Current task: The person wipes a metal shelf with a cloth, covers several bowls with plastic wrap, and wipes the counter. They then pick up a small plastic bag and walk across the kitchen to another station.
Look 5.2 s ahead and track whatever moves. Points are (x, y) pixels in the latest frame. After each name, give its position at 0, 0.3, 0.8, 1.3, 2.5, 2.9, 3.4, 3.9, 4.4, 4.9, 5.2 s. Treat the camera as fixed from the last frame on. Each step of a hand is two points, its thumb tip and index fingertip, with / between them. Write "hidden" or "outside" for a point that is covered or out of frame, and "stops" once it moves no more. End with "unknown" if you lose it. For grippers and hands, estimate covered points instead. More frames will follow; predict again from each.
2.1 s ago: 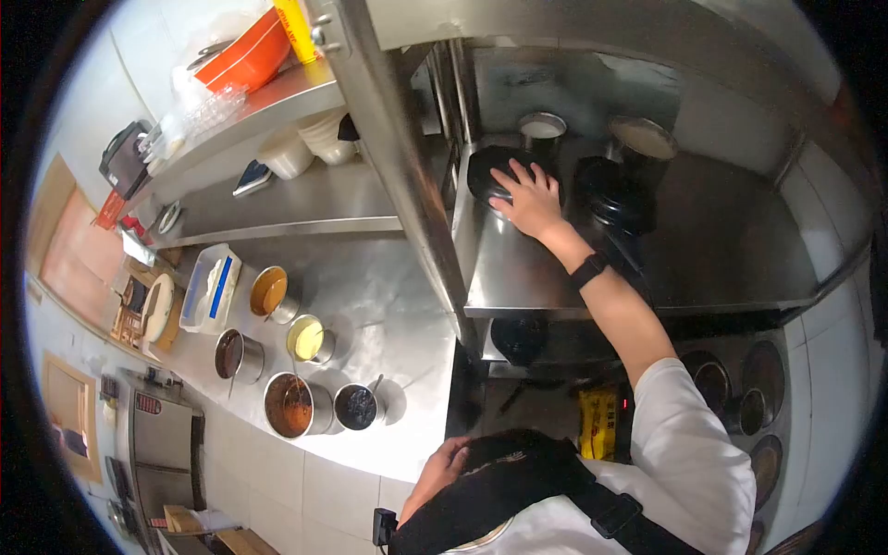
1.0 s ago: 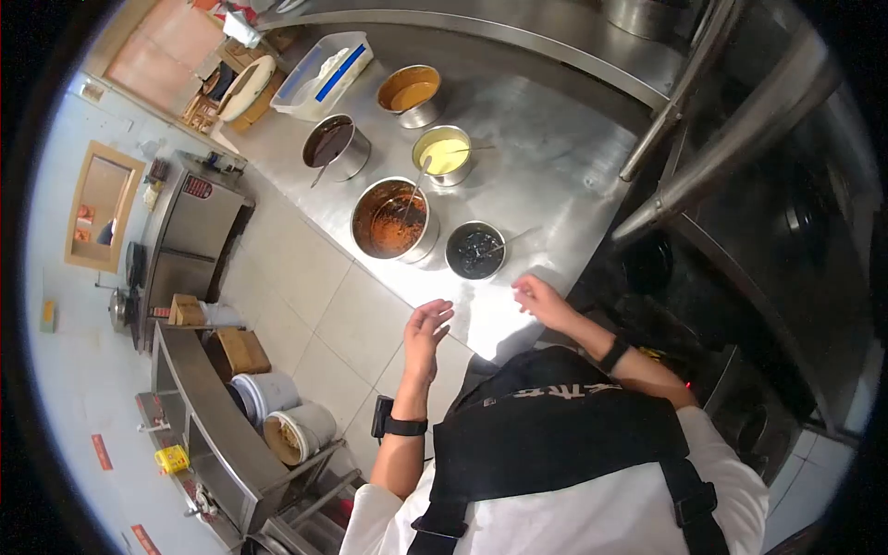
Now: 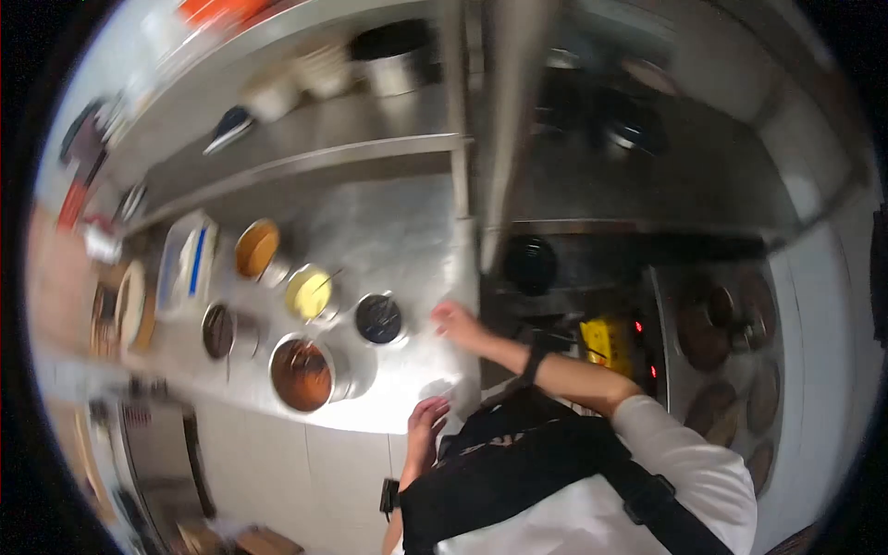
steel pot of yellow sauce: (312, 293) (312, 293) (312, 293) (300, 281) (701, 134) (672, 113) (680, 127) stops
black plastic dish: (529, 264) (529, 264) (529, 264) (529, 264) (529, 264) (529, 264) (529, 264) (529, 264) (524, 284) (530, 271) (551, 277)
left hand: (433, 407)/(438, 400) (433, 424)/(438, 418) (406, 479)/(408, 472) (398, 465)/(401, 459) (557, 320)/(561, 315) (573, 285)/(575, 281) (567, 110)/(568, 125) (570, 108)/(572, 124) (565, 286)/(568, 285) (509, 329)/(511, 327) (541, 305)/(545, 302)
right hand: (432, 316)/(430, 315) (343, 276)/(338, 273) (335, 252)/(339, 257) (321, 282)/(326, 280) (721, 146)/(715, 146) (694, 122)/(688, 122) (729, 144)/(722, 143) (640, 285)/(637, 285) (541, 271)/(538, 276) (547, 262)/(546, 273) (577, 277)/(573, 281)

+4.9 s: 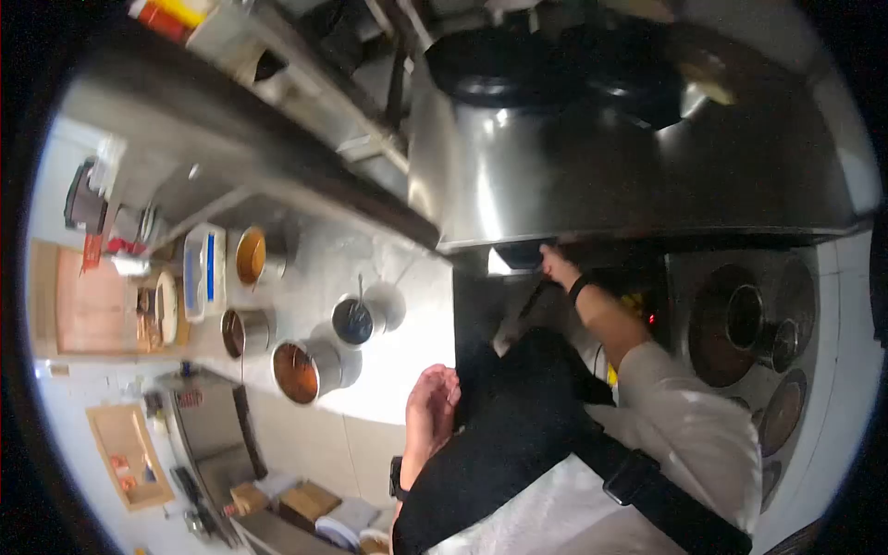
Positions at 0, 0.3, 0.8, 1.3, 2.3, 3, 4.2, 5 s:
steel pot of red chili oil: (304, 370) (304, 370) (304, 370) (304, 370) (304, 370) (304, 370) (296, 370) (301, 278)
black plastic dish: (520, 255) (529, 276) (724, 73) outside (656, 18) (656, 18) hidden hidden
left hand: (434, 373)/(440, 367) (471, 347)/(480, 341) (489, 330)/(498, 324) (447, 348)/(454, 342) (541, 381)/(547, 381) (522, 473)/(523, 468) (284, 411)/(290, 393) (246, 400)/(248, 383)
right hand: (540, 244)/(540, 256) (560, 278)/(560, 277) (771, 121)/(759, 105) (671, 7)/(675, 4) (599, 414)/(599, 407) (601, 460)/(604, 456) (368, 400)/(365, 393) (286, 324)/(289, 318)

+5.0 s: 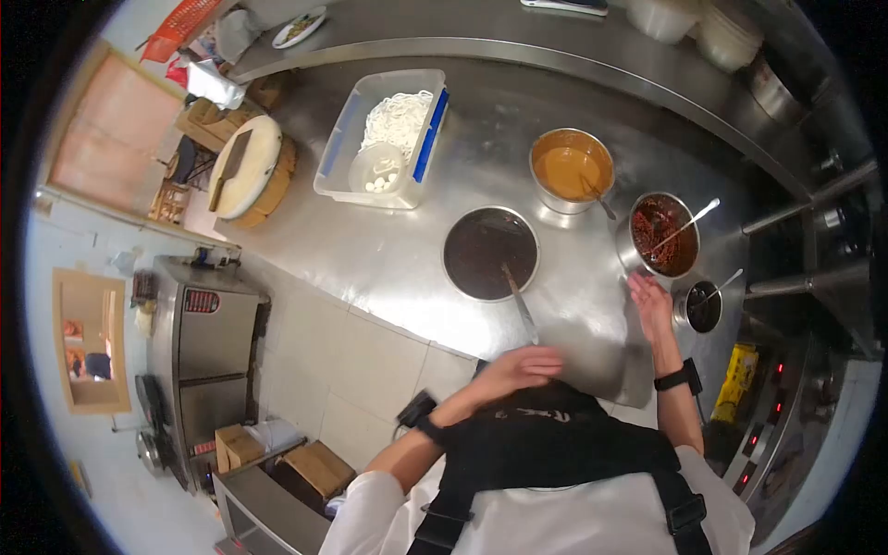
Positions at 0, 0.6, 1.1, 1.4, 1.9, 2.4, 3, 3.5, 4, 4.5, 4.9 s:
steel pot of red chili oil: (659, 234) (667, 207) stops
steel pot of dark brown sauce: (491, 254) (497, 258) (577, 264) stops
left hand: (543, 379)/(556, 350) (454, 302)/(456, 259) (495, 317)/(517, 293) (427, 296)/(447, 285) (358, 280)/(367, 272) unknown
right hand: (651, 282)/(647, 275) (676, 291)/(676, 281) (721, 213)/(717, 209) unknown

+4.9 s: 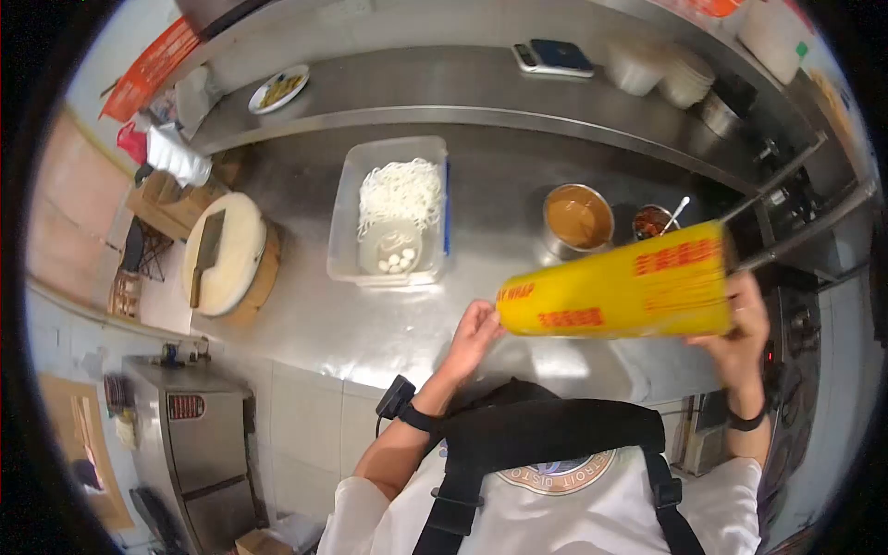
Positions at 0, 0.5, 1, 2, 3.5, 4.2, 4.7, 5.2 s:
steel pot of dark brown sauce: (603, 301) (603, 301) (603, 301) (603, 301) (603, 301) (603, 301) (603, 301) (539, 334)
yellow plastic wrap roll: (617, 289) (510, 300) (491, 198) (493, 190) stops
orange-tinted plastic bowl cover: hidden hidden (398, 348) (466, 309) (561, 346) (603, 307) (580, 318) (540, 333)
crumpled yellowish plastic wrap: hidden hidden (434, 360) hidden (425, 323) stops
left hand: (494, 323)/(499, 306) (446, 358)/(450, 352) (383, 351)/(397, 347) (450, 312)/(454, 293) (505, 306)/(516, 314) (576, 275)/(577, 277) (552, 278)/(554, 282) (506, 296)/(508, 296)
right hand: (690, 340)/(714, 312) (563, 315)/(586, 286) (507, 198)/(511, 182) (487, 328)/(477, 291) (626, 344)/(603, 343) (649, 298)/(646, 295) (621, 298)/(617, 299) (584, 315)/(579, 314)

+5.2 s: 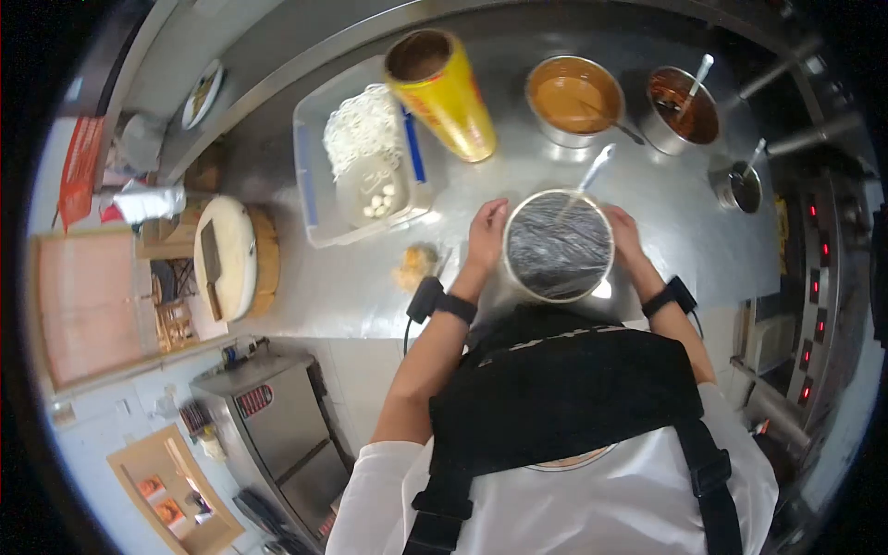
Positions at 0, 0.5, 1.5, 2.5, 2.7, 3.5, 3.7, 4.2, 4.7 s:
steel pot of dark brown sauce: (558, 246) (545, 239) (491, 195) stops
orange-tinted plastic bowl cover: (558, 246) (552, 235) (492, 195) stops
yellow-stained plastic bowl cover: hidden hidden hidden (506, 290) (489, 271) (381, 272) (368, 276) stops
crumpled yellowish plastic wrap: (416, 266) (420, 273) (519, 288) (506, 281) stops
clear plastic bowl cover: hidden hidden hidden (589, 230) (589, 230) (593, 225) (611, 226) (565, 264) (566, 273)
left hand: (503, 212)/(506, 211) (425, 289)/(404, 270) (454, 313)/(453, 302) (461, 285)/(473, 286) (390, 280)/(399, 276) (361, 288)/(354, 280) (372, 283)/(360, 271) (521, 260)/(525, 254) (515, 252)/(541, 245)
right hand: (609, 214)/(603, 213) (581, 280)/(574, 267) (579, 258)/(573, 263) (549, 295)/(549, 277) (594, 260)/(593, 254) (610, 226)/(614, 213) (626, 227)/(625, 222) (606, 262)/(611, 259) (626, 244)/(627, 242)

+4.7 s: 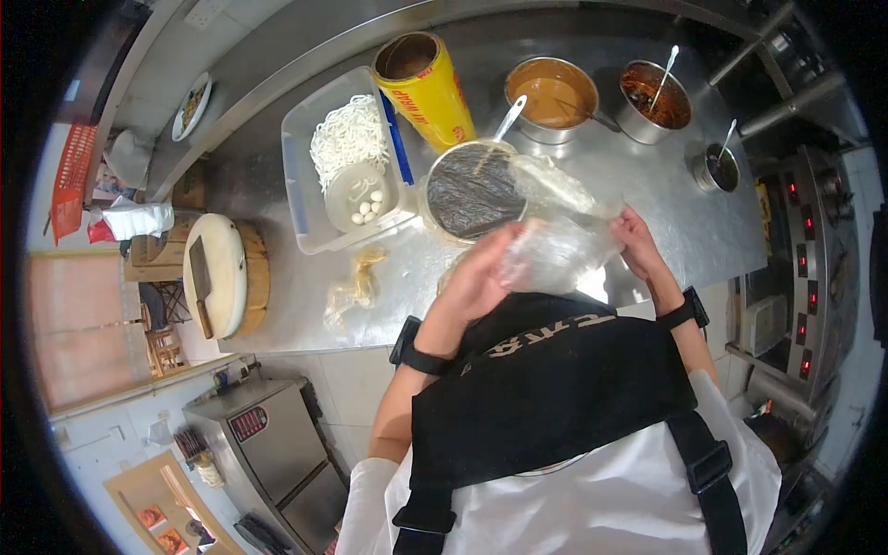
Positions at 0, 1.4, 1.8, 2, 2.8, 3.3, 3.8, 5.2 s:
crumpled yellowish plastic wrap: (495, 273) (495, 273) (495, 273) (495, 273) (602, 245) (632, 228) (591, 242) (351, 297)
clear plastic bowl cover: (558, 253) (646, 273) (699, 239) (680, 235) (694, 216) hidden hidden hidden
pale crumpled plastic bowl cover: (555, 183) (567, 198) (567, 198) (567, 198) (567, 198) (567, 198) (567, 198) (572, 205)
left hand: (507, 230)/(531, 224) (600, 263)/(605, 250) (671, 233)/(666, 224) (633, 253)/(630, 234) (610, 260)/(602, 256) (576, 273)/(571, 267) (531, 257)/(531, 232) (374, 295)/(349, 283)
right hand: (612, 224)/(613, 222) (690, 258)/(695, 255) (707, 230)/(707, 229) (699, 218)/(696, 207) (620, 237)/(605, 220) (675, 193)/(665, 191) (680, 194)/(670, 184) (598, 209)/(593, 204)

